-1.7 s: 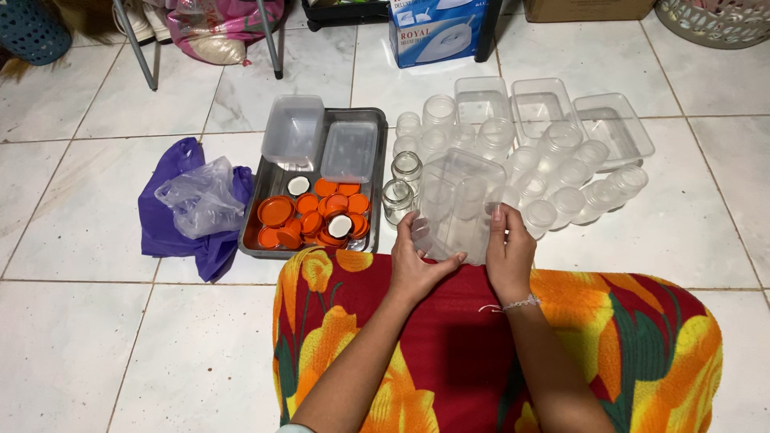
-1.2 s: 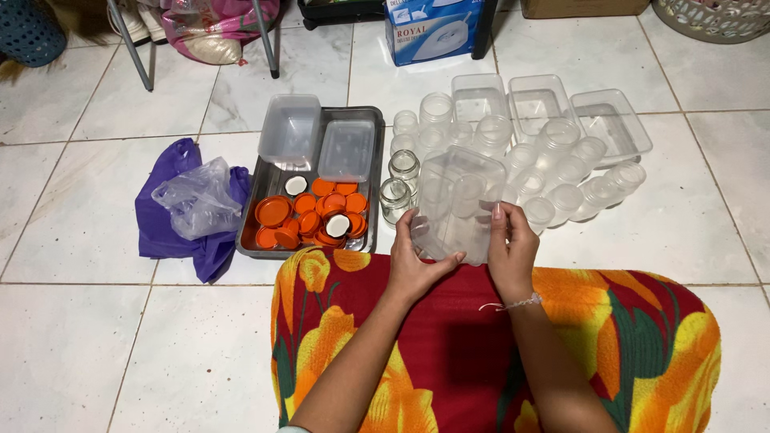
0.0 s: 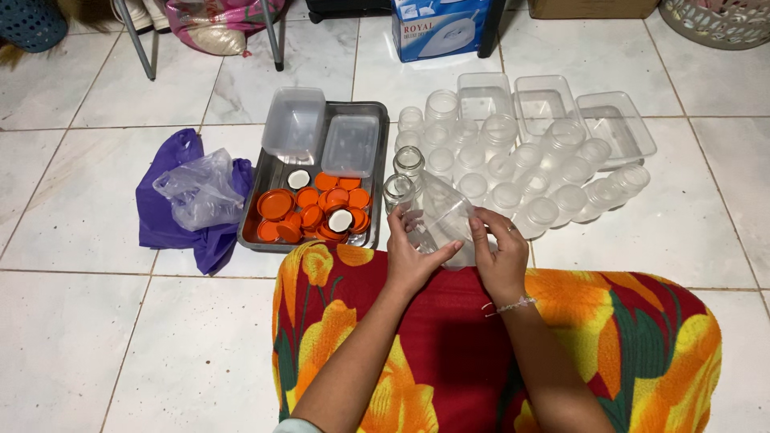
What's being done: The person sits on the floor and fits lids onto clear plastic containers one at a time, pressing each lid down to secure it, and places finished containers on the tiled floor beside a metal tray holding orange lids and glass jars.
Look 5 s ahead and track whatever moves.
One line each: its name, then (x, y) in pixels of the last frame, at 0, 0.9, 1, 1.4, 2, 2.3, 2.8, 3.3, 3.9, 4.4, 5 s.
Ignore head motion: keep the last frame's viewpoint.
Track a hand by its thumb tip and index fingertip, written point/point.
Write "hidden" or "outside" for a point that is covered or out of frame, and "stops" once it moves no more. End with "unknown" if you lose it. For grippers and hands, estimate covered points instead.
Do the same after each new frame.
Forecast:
clear rectangular plastic container: (440, 219) (443, 221) (443, 221) (444, 220) (443, 220) (442, 220) (447, 219) (456, 223) (463, 217) (428, 210) (411, 213)
clear rectangular plastic lid: (452, 216) (455, 219) (455, 218) (456, 219) (455, 219) (456, 218) (459, 217) (468, 220) (474, 214) (437, 199) (417, 201)
left hand: (459, 244)/(406, 203) (463, 248)/(410, 204) (463, 248)/(410, 203) (463, 249)/(409, 202) (463, 250)/(407, 203) (463, 247)/(407, 202) (465, 254)/(413, 203) (466, 259)/(416, 205) (464, 250)/(406, 196) (376, 214)/(413, 200) (380, 218)/(409, 199)
right hand: (472, 220)/(475, 212) (479, 213)/(474, 206) (481, 212)/(476, 206) (483, 213)/(479, 207) (482, 214)/(477, 208) (482, 212)/(480, 207) (483, 211)/(480, 209) (507, 202)/(495, 201) (528, 200)/(511, 202) (497, 221)/(478, 209) (464, 242)/(453, 226)

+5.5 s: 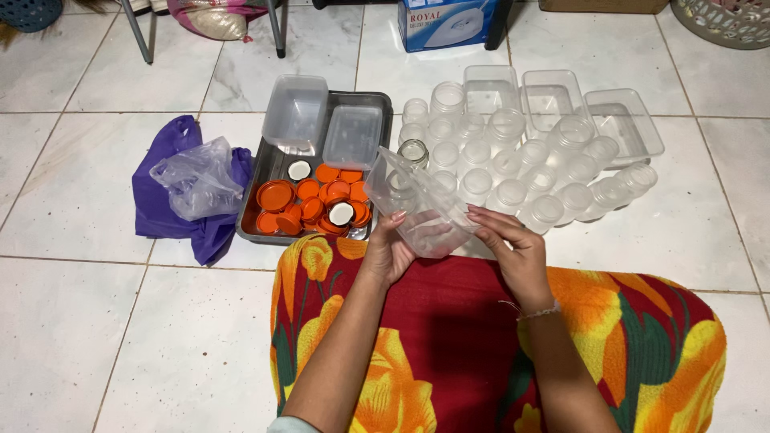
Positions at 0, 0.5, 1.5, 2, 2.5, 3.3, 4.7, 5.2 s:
clear rectangular plastic container: (420, 207) (418, 204) (427, 208) (427, 208) (435, 210) (444, 214) (433, 204) (386, 185)
clear rectangular plastic lid: (427, 195) (425, 196) (437, 196) (437, 196) (449, 197) (462, 206) (469, 210) (429, 194)
left hand: (402, 214)/(418, 197) (415, 217)/(378, 187) (430, 220)/(373, 186) (429, 220)/(373, 189) (434, 227)/(373, 187) (463, 248)/(397, 182) (389, 199)/(396, 186) (360, 198)/(361, 176)
right hand: (476, 232)/(470, 218) (472, 230)/(470, 216) (482, 218)/(478, 213) (483, 216)/(480, 212) (494, 211)/(493, 208) (482, 191)/(480, 184) (512, 180)/(499, 178) (465, 159)/(455, 160)

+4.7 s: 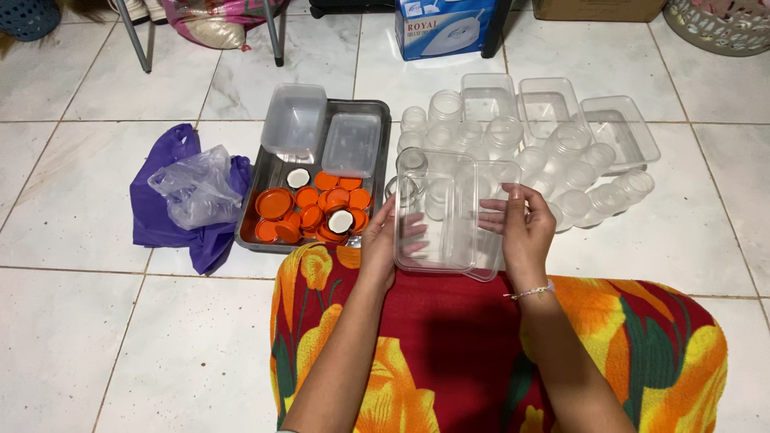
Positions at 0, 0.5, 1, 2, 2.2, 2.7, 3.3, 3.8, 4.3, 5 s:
clear rectangular plastic container: (436, 210) (390, 192) (290, 111) (302, 118) stops
clear rectangular plastic lid: (473, 218) (438, 204) (396, 190) (388, 170) (378, 158) (381, 143) (359, 149) (358, 148) (357, 145) (352, 139)
left hand: (392, 206)/(399, 192) (363, 206)/(364, 183) (261, 121)/(259, 108) (287, 120)/(271, 92) (317, 105)/(297, 82) (310, 106)/(295, 107) (326, 168)/(326, 162) (326, 166)/(319, 158) (325, 164)/(322, 153) (329, 162)/(312, 151)
right hand: (516, 188)/(502, 186) (469, 167)/(459, 167) (418, 149)/(410, 152) (412, 132)/(406, 134) (398, 119)/(398, 111) (393, 108)/(403, 95) (382, 125)/(382, 119) (365, 165)/(371, 152) (354, 185)/(362, 160) (352, 166)/(352, 141)

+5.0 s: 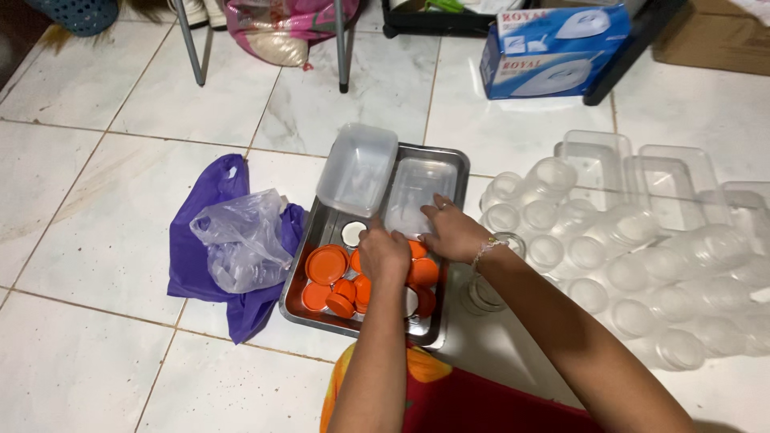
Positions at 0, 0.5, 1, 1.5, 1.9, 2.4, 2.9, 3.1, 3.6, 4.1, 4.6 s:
clear plastic container with lid: (748, 214) (748, 214) (737, 229) (739, 220) outside (516, 238) (509, 278) (508, 275) (508, 271) (495, 266) (495, 265)
left hand: (395, 233)/(374, 214) (493, 199)/(484, 183) (670, 219)/(667, 212) (679, 223)/(672, 216) (694, 255)/(686, 238) (623, 377)/(537, 262) (574, 386)/(512, 299) (571, 382)/(510, 298) (576, 386)/(511, 300) (553, 366)/(496, 298) (558, 369)/(508, 300)
right hand: (423, 240)/(424, 206) (653, 192)/(659, 175) outside outside outside (636, 375)/(603, 385) (599, 415)/(593, 386) (590, 412)/(586, 387) (609, 414)/(596, 385) (588, 409)/(586, 380) (597, 406)/(591, 378)

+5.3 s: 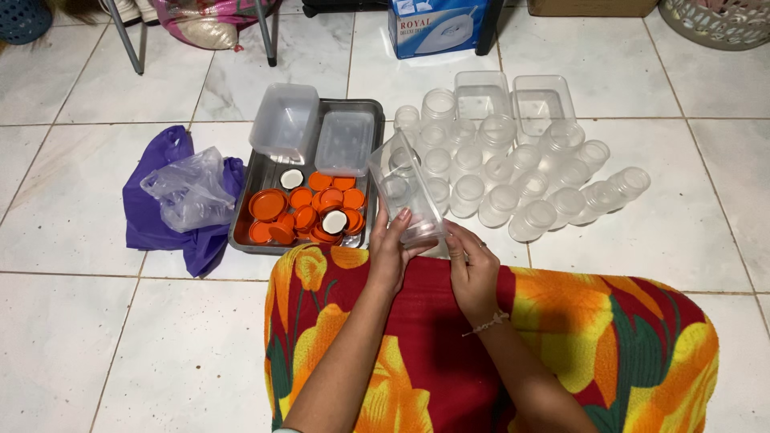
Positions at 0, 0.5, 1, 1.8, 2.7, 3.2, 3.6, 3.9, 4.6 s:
left hand: (405, 213)/(388, 189) (406, 214)/(399, 193) (380, 208)/(403, 199) (385, 211)/(417, 205) (381, 208)/(421, 205) (379, 207)/(411, 194) (380, 207)/(412, 195) (376, 208)/(414, 195) (372, 206)/(408, 194)
right hand: (449, 237)/(448, 223) (446, 238)/(448, 223) (440, 239)/(451, 217) (436, 244)/(448, 223) (429, 251)/(447, 219) (433, 250)/(446, 219) stops

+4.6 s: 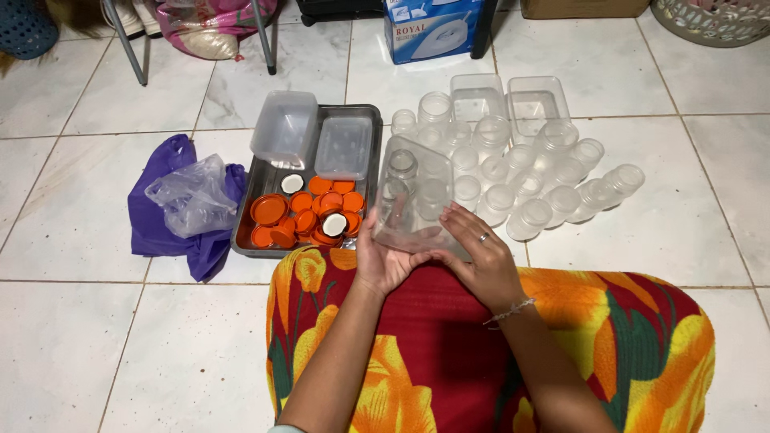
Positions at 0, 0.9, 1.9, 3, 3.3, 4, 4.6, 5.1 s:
clear plastic container with lid: (414, 195) (414, 196) (433, 208) (449, 214) (450, 216) (459, 223) (457, 224) (458, 232)
left hand: (370, 209)/(406, 196) (414, 225)/(389, 193) (438, 238)/(406, 192) (457, 254)/(421, 194) (457, 254)/(422, 193) (460, 262)/(424, 192) (469, 247)/(425, 173) (468, 257)/(429, 184)
right hand: (432, 254)/(440, 217) (448, 239)/(448, 218) (464, 231)/(459, 220) (484, 213)/(475, 217) (486, 210)/(481, 221) (501, 201)/(498, 219) stops

